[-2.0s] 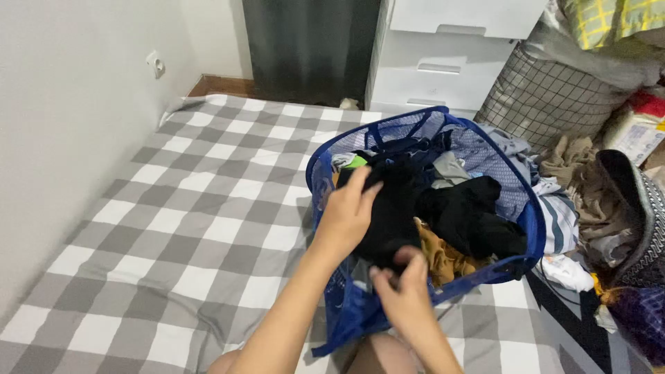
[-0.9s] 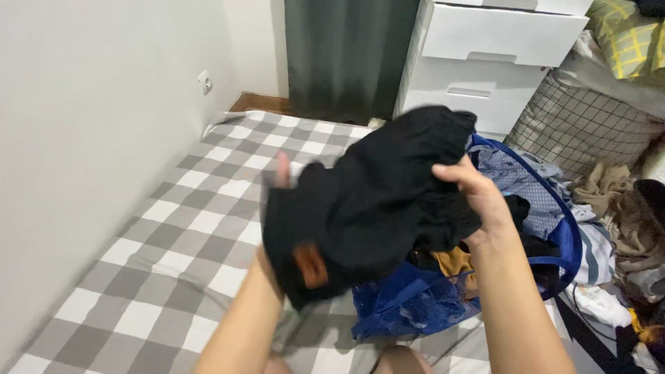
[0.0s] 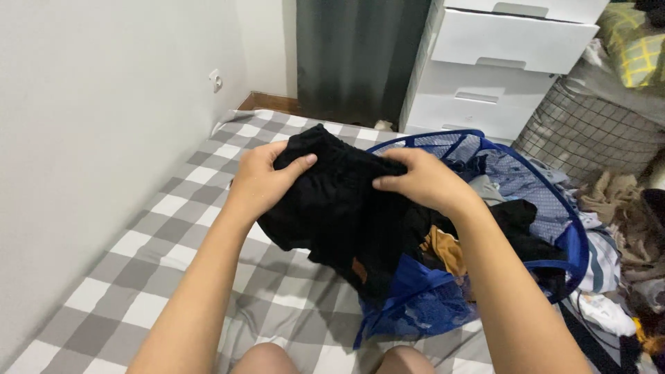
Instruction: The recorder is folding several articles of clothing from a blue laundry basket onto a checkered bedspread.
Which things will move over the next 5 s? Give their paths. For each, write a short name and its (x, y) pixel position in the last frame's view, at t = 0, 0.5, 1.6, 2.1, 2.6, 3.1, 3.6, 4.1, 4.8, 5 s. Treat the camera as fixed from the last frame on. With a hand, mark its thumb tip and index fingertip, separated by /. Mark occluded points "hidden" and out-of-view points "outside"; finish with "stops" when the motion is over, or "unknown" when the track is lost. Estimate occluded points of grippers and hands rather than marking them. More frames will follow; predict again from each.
black shorts with brown patch: (338, 208) (343, 192) (317, 211) (310, 231) (275, 262) (268, 263) stops
small black T-shirt: hidden hidden (421, 209) (421, 209) (421, 234) (444, 195) (368, 162) (312, 162) (354, 230) (347, 220)
left hand: (312, 158)/(306, 151) (345, 169)/(333, 165) (290, 218)/(291, 183) (302, 225)/(294, 202) (273, 280)/(240, 254) (433, 222)/(420, 178) (350, 134)/(358, 132) (218, 105)/(218, 108) (332, 223)/(333, 179) (293, 212)/(296, 190)
right hand: (378, 188)/(376, 162) (349, 125)/(367, 119) (348, 212)/(343, 184) (346, 192)/(351, 159) (394, 256)/(412, 222) (461, 164)/(461, 145) (394, 200)/(397, 157) (406, 143)/(403, 135) (327, 182)/(330, 186) (361, 161)/(358, 152)

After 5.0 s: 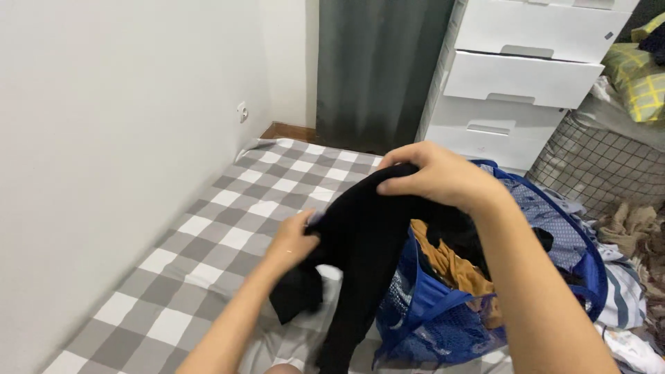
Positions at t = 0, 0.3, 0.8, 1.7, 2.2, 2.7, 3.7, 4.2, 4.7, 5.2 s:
small black T-shirt: (369, 244) (340, 270) (332, 234) (319, 230) (345, 288) (331, 273) (333, 267) (328, 259) (353, 248) (344, 267)
left hand: (314, 236)/(318, 215) (263, 210)/(264, 204) (296, 195)/(292, 171) (358, 234)/(350, 208) (317, 235)/(323, 218) (343, 249)/(306, 217) (328, 251)/(335, 227) (303, 225)/(318, 222) (336, 252)/(346, 235) (350, 238)/(349, 241)
right hand: (381, 190)/(378, 183) (397, 190)/(398, 187) (359, 216)/(348, 204) (336, 230)/(321, 225) (334, 248)/(334, 243) (347, 207)/(350, 198) (349, 273)/(352, 269) (356, 288)/(357, 263) (341, 282)/(336, 271) (364, 240)/(361, 245)

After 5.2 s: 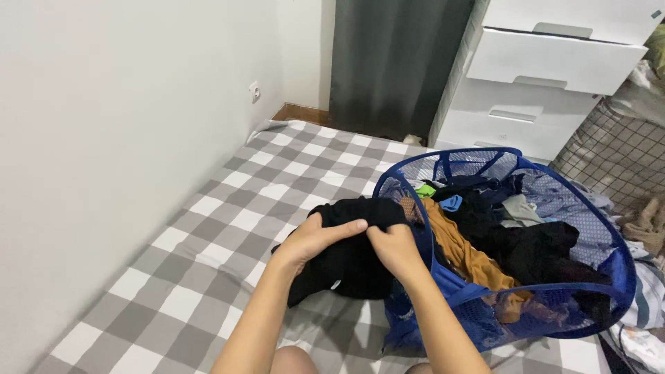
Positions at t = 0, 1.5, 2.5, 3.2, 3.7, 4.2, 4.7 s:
small black T-shirt: (351, 255) (346, 233) (362, 226) (356, 212) (309, 285) (306, 280) (317, 200)
left hand: (359, 224)/(357, 227) (349, 220)/(348, 184) (303, 226)/(292, 218) (249, 176)/(257, 149) (254, 299)/(245, 305) (260, 326)/(262, 318) (226, 174)/(229, 144)
right hand: (373, 227)/(370, 231) (352, 273)/(361, 255) (471, 164)/(480, 164) (471, 149)/(474, 130) (347, 322)/(348, 305) (360, 298)/(365, 298) (415, 171)/(428, 163)

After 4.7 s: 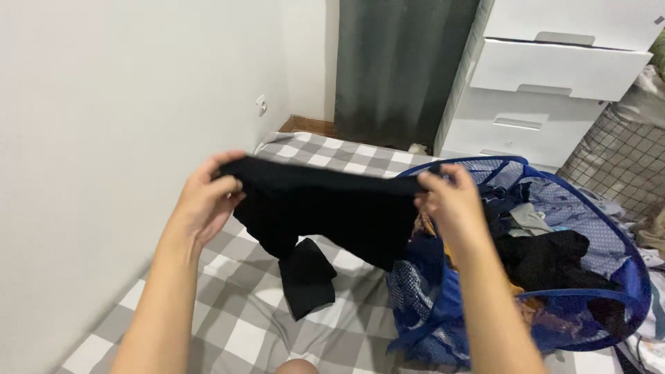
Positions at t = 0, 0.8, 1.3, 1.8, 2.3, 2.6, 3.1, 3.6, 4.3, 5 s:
small black T-shirt: (327, 208) (490, 232) (486, 289) (445, 277) (427, 258) (399, 237) (311, 232) (298, 212) (305, 289) (304, 275)
left hand: (239, 185)/(242, 156) (343, 274)/(349, 232) (345, 284)/(366, 260) (400, 315)/(388, 301) (342, 262)/(342, 258) (269, 184)/(276, 183) (211, 196)/(211, 191) (217, 209)/(209, 207) (243, 330)/(242, 321) (266, 267)/(256, 264)

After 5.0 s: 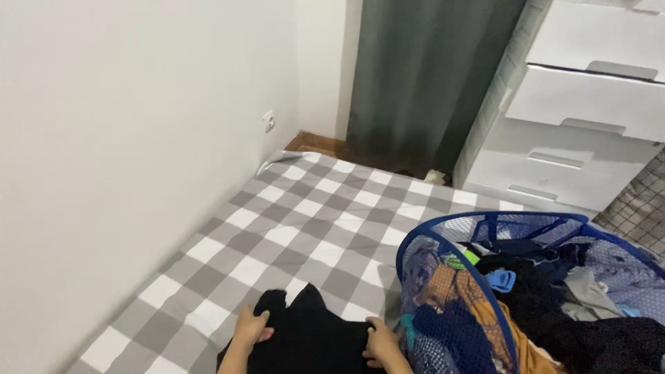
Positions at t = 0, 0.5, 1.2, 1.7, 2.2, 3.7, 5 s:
small black T-shirt: (310, 341) (309, 360) outside outside (321, 339) outside outside
long black garment with white tag: (613, 346) (613, 346) (613, 346) (613, 346) (613, 346) (562, 262) (501, 125)
left hand: (266, 314)/(255, 307) (248, 340)/(243, 329) (256, 371)/(252, 370) (334, 351)/(320, 327) (310, 313)/(314, 299) (587, 348)/(529, 244) (538, 143)/(480, 143)
right hand: (369, 330)/(369, 319) (388, 324)/(388, 323) (385, 364)/(399, 373) (345, 342)/(340, 336) (331, 342)/(330, 337) outside outside

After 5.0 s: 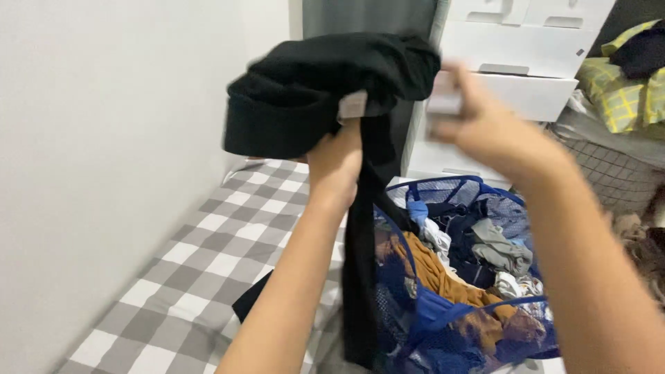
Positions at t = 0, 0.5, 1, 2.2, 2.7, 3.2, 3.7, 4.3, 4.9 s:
long black garment with white tag: (338, 99) (436, 76) (436, 248) (429, 239) stops
mustard baby romper: (447, 283) (447, 294) (619, 188) (338, 244) (300, 280) (291, 259) (287, 238) (292, 267) (281, 232)
left hand: (360, 108)/(345, 116) (474, 40)/(469, 73) (444, 241)/(428, 210) (268, 249)/(261, 252) (291, 217)/(298, 200) (220, 207)/(227, 204) (208, 210)/(205, 207) (232, 229)/(220, 202) (264, 229)/(253, 184)
right hand: (427, 132)/(438, 77) (467, 289)/(468, 280) (664, 130)/(642, 123) (354, 187)/(339, 183) (324, 253)/(318, 248) (367, 207)/(375, 198) (363, 207)/(364, 191) (353, 198)/(361, 195) (317, 219)/(333, 197)

